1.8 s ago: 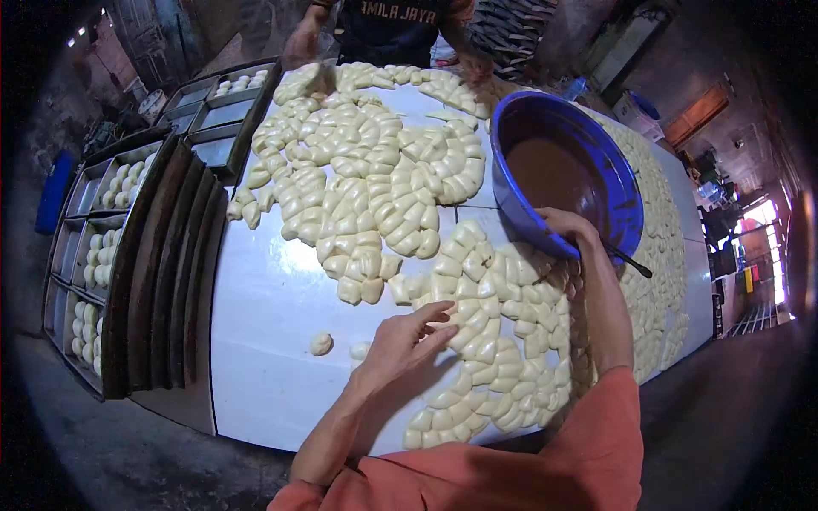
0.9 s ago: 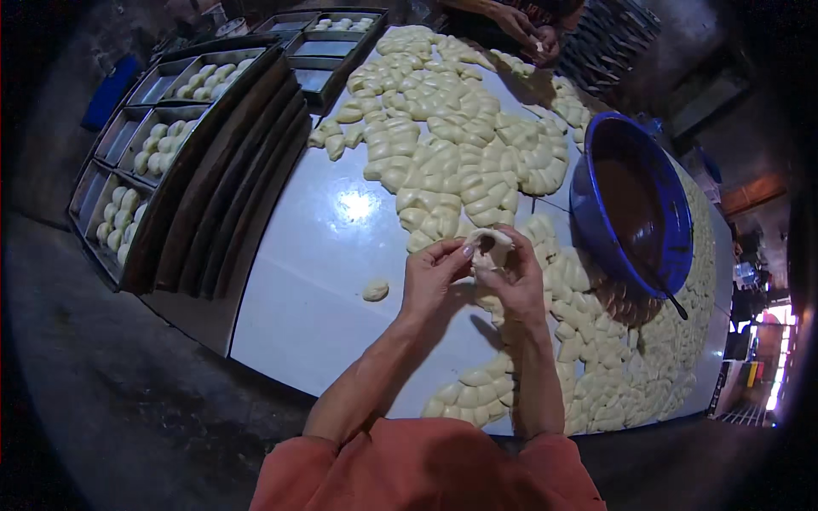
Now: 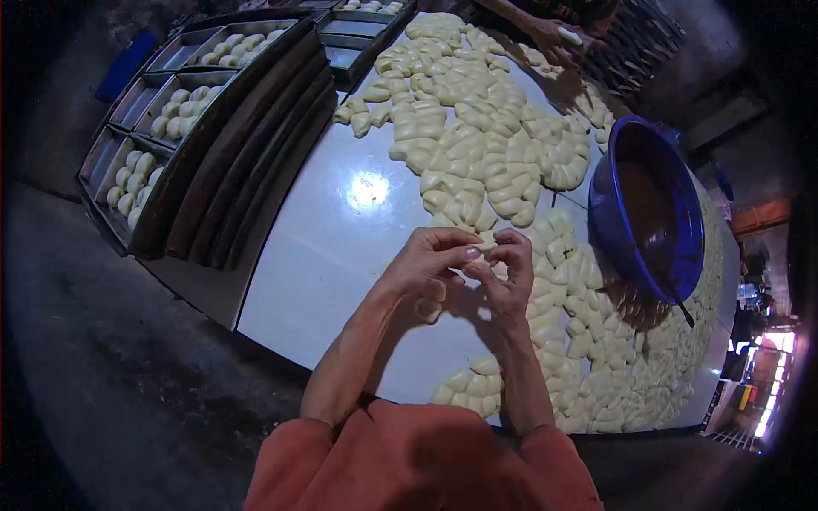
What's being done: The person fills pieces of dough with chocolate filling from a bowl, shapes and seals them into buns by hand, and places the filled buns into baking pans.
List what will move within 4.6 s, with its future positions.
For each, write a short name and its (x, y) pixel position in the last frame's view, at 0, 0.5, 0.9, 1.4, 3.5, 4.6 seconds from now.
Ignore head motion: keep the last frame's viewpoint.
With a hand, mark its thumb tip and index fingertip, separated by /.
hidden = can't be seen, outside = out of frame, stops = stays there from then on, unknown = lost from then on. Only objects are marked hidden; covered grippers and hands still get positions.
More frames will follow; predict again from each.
chocolate-filled dough piece: (483, 252) (472, 265) (454, 266) (441, 286) hidden hidden
left hand: (473, 248)/(478, 241) (466, 255)/(474, 247) (458, 261)/(461, 259) (434, 327)/(411, 282) unknown
right hand: (470, 261)/(487, 249) (471, 266)/(480, 259) (468, 266)/(472, 255) (453, 282)/(449, 280) (512, 204)/(525, 192) (544, 238)/(538, 218)

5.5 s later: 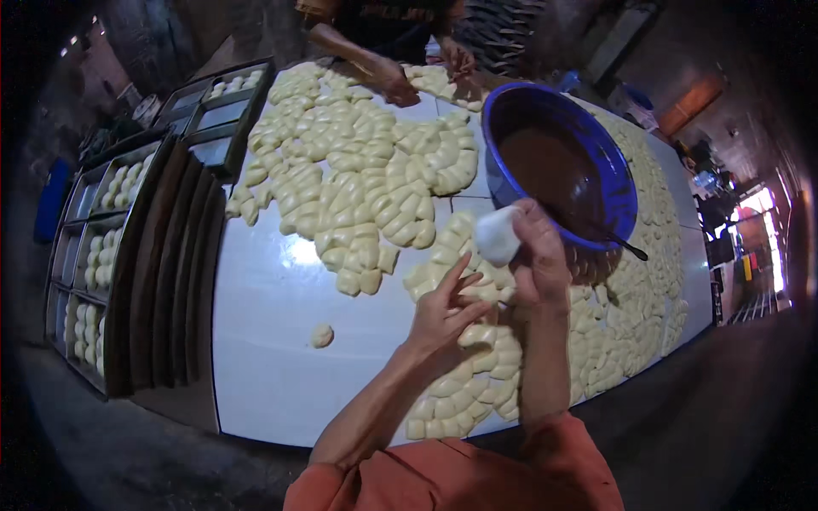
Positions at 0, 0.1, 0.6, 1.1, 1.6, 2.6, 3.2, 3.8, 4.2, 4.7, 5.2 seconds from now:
pale dough piece: (497, 236) (537, 189) (546, 201) (440, 273) (377, 301) (369, 339) (368, 347) (366, 356) stops
pale dough piece: hidden hidden hidden hidden hidden hidden hidden (486, 247) (542, 251) (468, 290) (433, 282)
left hand: (479, 300)/(470, 266) (458, 302)/(453, 278) (432, 301)/(433, 289) (417, 269)/(439, 264) (369, 291)/(372, 280) (363, 325)/(370, 327) (375, 333)/(356, 310) (427, 283)/(424, 275) (420, 281)/(416, 271) (418, 286)/(413, 277) (437, 299)/(422, 273)
right hand: (516, 211)/(512, 204) (547, 175)/(543, 172) (537, 192)/(535, 195) (453, 254)/(447, 244) (377, 301)/(374, 289) (375, 332)/(377, 322) (424, 278)/(424, 261) (481, 241)/(479, 225) (540, 254)/(538, 229) (455, 288)/(462, 286) (445, 280)/(437, 262)

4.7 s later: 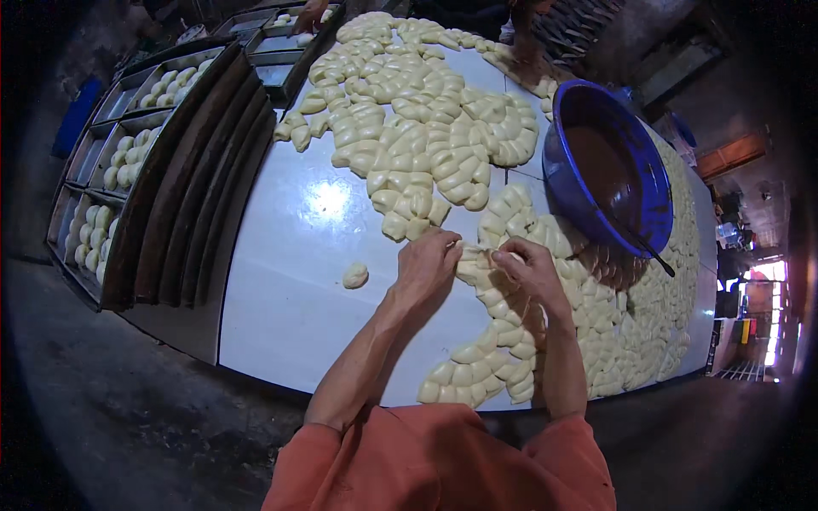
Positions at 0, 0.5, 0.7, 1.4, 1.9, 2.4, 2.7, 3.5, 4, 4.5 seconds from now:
pale dough piece: (509, 259) (484, 242) (474, 252) (482, 262) (593, 191) (594, 190) (558, 195) (434, 239) (452, 228) (433, 255)
left hand: (458, 247)/(454, 237) (484, 259)/(470, 232) (464, 257)/(459, 245) (506, 262)/(481, 212) (449, 266)/(445, 246) (471, 280)/(470, 265) (507, 227)/(514, 224) (427, 211)/(430, 207) (436, 223)/(440, 215) (417, 242)/(415, 242)
right hand: (498, 255)/(503, 255) (497, 241)/(490, 224) (477, 252)/(476, 223) (492, 248)/(486, 234) (590, 170)/(588, 170) (588, 173)/(584, 178) (566, 168)/(561, 169) (434, 228)/(433, 213) (445, 230)/(454, 213) (426, 258)/(429, 238)

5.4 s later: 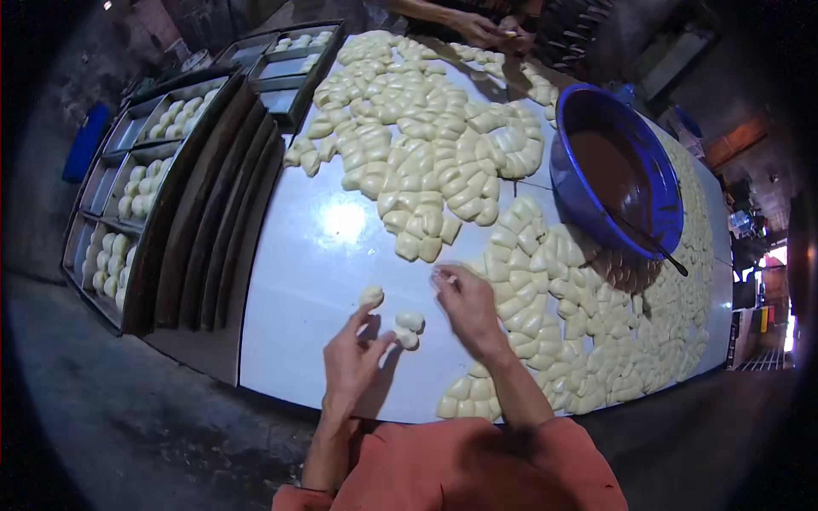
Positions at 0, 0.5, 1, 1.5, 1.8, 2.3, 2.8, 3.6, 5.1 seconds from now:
pale dough piece: (406, 339) (406, 339) (406, 339) (406, 339) (406, 339) (406, 339) (406, 339) (406, 339) (386, 342)
pale dough piece: hidden (461, 240) (485, 266) (511, 263) (584, 201) (556, 214) (525, 228) (442, 254) (408, 307)
left hand: (390, 332)/(371, 303) (434, 242)/(437, 220) (475, 254)/(473, 251) (531, 271)/(514, 220) (526, 281)/(515, 242) (498, 283)/(492, 265) (510, 223)/(525, 227) (438, 230)/(440, 226) (412, 338)/(387, 310)
right hand: (436, 277)/(438, 266) (469, 239)/(470, 230) (487, 258)/(490, 248) (522, 252)/(516, 241) (596, 186)/(592, 181) (575, 202)/(570, 198) (540, 200)/(532, 195) (448, 265)/(444, 246) (420, 305)/(412, 294)

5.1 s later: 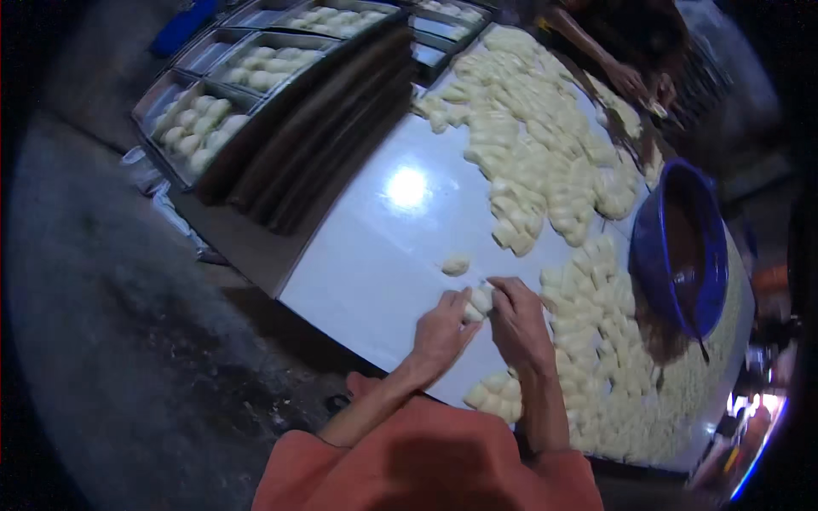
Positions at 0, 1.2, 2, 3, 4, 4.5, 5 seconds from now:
pale dough piece: (481, 301) (183, 103) hidden hidden hidden hidden hidden
pale dough piece: hidden hidden hidden (564, 255) (687, 271) (675, 277) (601, 266)
left hand: (477, 321)/(466, 286) (182, 113)/(177, 91) (107, 188)/(104, 165) (554, 260)/(547, 252) (562, 299)/(562, 282) (559, 310)/(557, 297) (579, 253)/(586, 264)
right hand: (503, 294)/(498, 281) (192, 87)/(197, 84) (565, 180)/(566, 185) (564, 257)/(557, 249) (700, 261)/(698, 258) (675, 262)/(669, 262) (618, 261)/(611, 250)

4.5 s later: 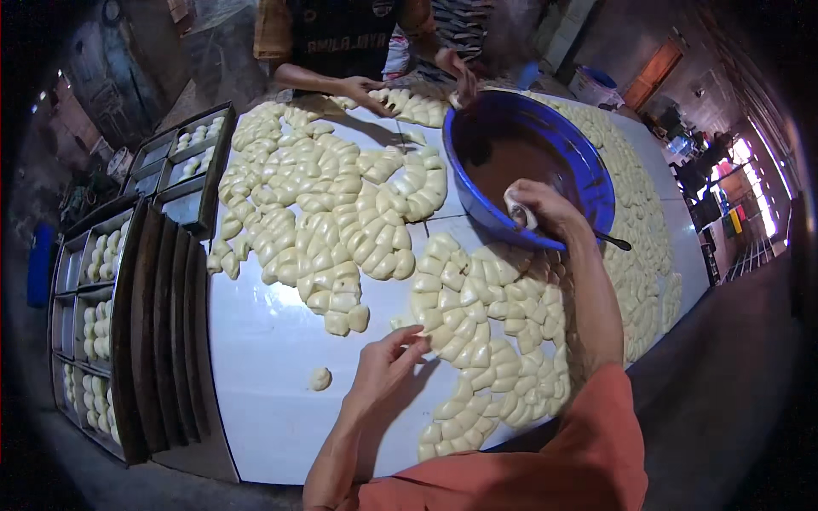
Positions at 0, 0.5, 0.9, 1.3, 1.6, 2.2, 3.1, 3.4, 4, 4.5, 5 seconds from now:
pale dough piece: (520, 210) (412, 298) (367, 316) (364, 336) (371, 342) (362, 384) (368, 389) (368, 389) (368, 389) hidden hidden
pale dough piece: hidden hidden hidden hidden hidden (397, 323) (398, 322) (380, 339) (404, 332) (503, 230) (421, 298)
left hand: (423, 345)/(419, 329) (390, 296)/(410, 292) (369, 313)/(366, 300) (358, 315)/(364, 307) (368, 332)/(375, 319) (339, 356)/(339, 349) (358, 328)/(345, 314) (376, 339)/(372, 331) (435, 336)/(396, 282) (431, 308)/(424, 287) (404, 308)/(408, 301)
right hand: (511, 193)/(507, 198) (433, 269)/(423, 262) (375, 322)/(375, 308) (374, 345)/(367, 323) (381, 326)/(387, 317) (377, 377)/(374, 367) (403, 329)/(401, 310) (384, 349)/(383, 308) (409, 327)/(406, 306) (531, 209)/(519, 205) (446, 271)/(432, 265)

